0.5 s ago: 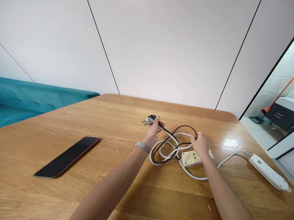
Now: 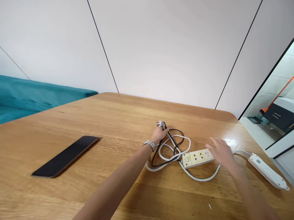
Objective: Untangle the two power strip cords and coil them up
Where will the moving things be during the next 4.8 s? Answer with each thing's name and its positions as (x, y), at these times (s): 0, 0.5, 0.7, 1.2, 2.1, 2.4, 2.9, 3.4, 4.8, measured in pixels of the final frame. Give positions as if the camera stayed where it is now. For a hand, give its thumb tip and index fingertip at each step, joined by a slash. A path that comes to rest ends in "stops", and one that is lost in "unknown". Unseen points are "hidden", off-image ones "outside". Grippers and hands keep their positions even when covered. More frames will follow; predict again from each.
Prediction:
cream power strip with black cord: (198, 157) (198, 158) (194, 157) (191, 145) (174, 142) (157, 131) (117, 121) (121, 120) (121, 120)
white power strip with white cord: (267, 171) (246, 169) (226, 162) (210, 144) (201, 140) (183, 130) (145, 116) stops
left hand: (169, 130)/(165, 133) (172, 153)/(172, 136) (177, 181)/(178, 146) (192, 170)/(194, 143) (196, 147)/(196, 138) (177, 136)/(179, 129) (139, 121)/(138, 115) (192, 161)/(181, 167) (189, 167)/(179, 172)
right hand: (210, 145)/(211, 139) (238, 165)/(244, 161) (223, 164)/(229, 157) (211, 149)/(212, 144) (219, 149)/(213, 146) (218, 149)/(212, 149) (214, 148)/(211, 148) (209, 146)/(207, 160) (198, 154)/(209, 161)

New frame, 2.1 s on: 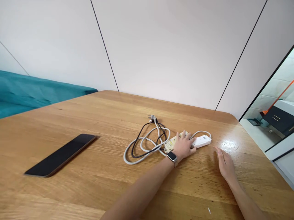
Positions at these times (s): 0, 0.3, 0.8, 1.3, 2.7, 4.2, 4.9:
cream power strip with black cord: (174, 142) (157, 131) (115, 119) (120, 118) stops
white power strip with white cord: (201, 141) (183, 130) (144, 115) stops
left hand: (195, 148)/(196, 139) (177, 136)/(179, 129) (138, 120)/(137, 114) (191, 162)/(179, 168) (188, 169)/(178, 173) (188, 166)/(185, 174) (187, 172)/(182, 175)
right hand: (219, 150)/(213, 148) (218, 151)/(212, 150) (214, 149)/(210, 150) (209, 147)/(207, 162) (198, 156)/(209, 162) (189, 168)/(201, 172) (189, 166)/(201, 173)

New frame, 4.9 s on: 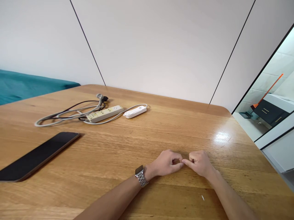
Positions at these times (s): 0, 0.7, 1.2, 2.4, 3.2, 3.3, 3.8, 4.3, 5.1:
left hand: (182, 164)/(176, 168) (179, 163)/(175, 168) (184, 158)/(184, 164) (187, 170)/(177, 176) (186, 160)/(189, 141) (186, 160)/(189, 141) (186, 160)/(188, 140) (185, 159)/(186, 140) (207, 149)/(206, 151)
right hand: (183, 159)/(195, 165) (183, 159)/(193, 166) (188, 155)/(196, 162) (187, 172)/(188, 169) (186, 155)/(187, 139) (186, 155)/(187, 139) (187, 154)/(187, 139) (189, 153)/(188, 139) (167, 182)/(170, 177)

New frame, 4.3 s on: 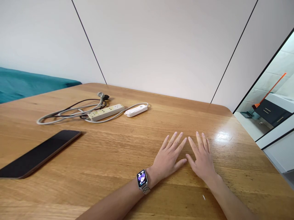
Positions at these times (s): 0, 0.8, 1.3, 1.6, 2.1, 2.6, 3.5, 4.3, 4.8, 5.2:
left hand: (186, 159)/(187, 139) (208, 149)/(208, 151) (209, 153)/(208, 155) (207, 152)/(207, 154) (205, 151)/(200, 153) (206, 153)/(201, 155) (207, 147)/(205, 150) (207, 145)/(204, 150) (174, 127)/(172, 119) (144, 117)/(136, 109)
right hand: (190, 152)/(189, 138) (168, 181)/(171, 176) (172, 180)/(175, 180) (172, 182)/(173, 173) (172, 178)/(178, 184) (172, 182)/(174, 180) (175, 179)/(170, 178) (173, 174)/(175, 179) (179, 161)/(191, 171) (177, 164)/(190, 172)

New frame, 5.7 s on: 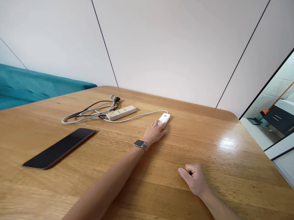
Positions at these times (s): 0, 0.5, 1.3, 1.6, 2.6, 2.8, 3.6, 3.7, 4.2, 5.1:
cream power strip with black cord: (121, 112) (121, 112) (139, 113) (168, 121) (191, 135) (190, 142) (179, 138) (181, 137) (188, 137) (188, 133)
white power strip with white cord: (164, 120) (168, 123) (168, 124) (185, 125) (220, 134) stops
left hand: (166, 130)/(166, 123) (168, 124)/(167, 122) (142, 120)/(137, 115) (174, 133)/(169, 130) (169, 135)/(167, 134) (170, 130)/(169, 129) (164, 115)/(166, 122) (166, 118)/(165, 123) (170, 125)/(168, 131) (169, 120)/(162, 127)
right hand: (180, 169)/(193, 177) (179, 170)/(193, 178) (180, 169)/(193, 179) (180, 168)/(192, 178) (176, 135)/(178, 134) (177, 131)/(177, 128) (177, 133)/(174, 131) (177, 133)/(175, 131) (176, 137)/(176, 137) (184, 140)/(184, 141)

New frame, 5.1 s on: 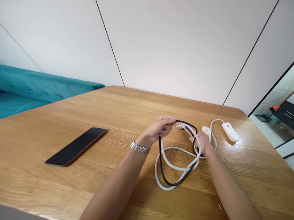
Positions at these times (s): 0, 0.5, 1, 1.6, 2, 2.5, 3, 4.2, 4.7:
cream power strip with black cord: (206, 135) (202, 138) (203, 148) (205, 136) (221, 131) (222, 130) (222, 130) (227, 131) (220, 130)
white power strip with white cord: (230, 131) (229, 130) (232, 132) (231, 132) (242, 128) (244, 128) stops
left hand: (178, 119)/(170, 126) (172, 119)/(170, 121) (202, 144)/(199, 140) (182, 113)/(179, 126) (184, 114)/(186, 125) (202, 133)/(197, 149) (179, 131)/(178, 139) (171, 97)/(173, 102) (121, 85)/(123, 115)
right hand: (191, 138)/(192, 139) (233, 112)/(234, 120) (195, 124)/(199, 132) (185, 148)/(183, 140) (200, 138)/(198, 136) (199, 129)/(196, 135) (249, 114)/(247, 118) (186, 153)/(182, 156) (199, 128)/(199, 137)

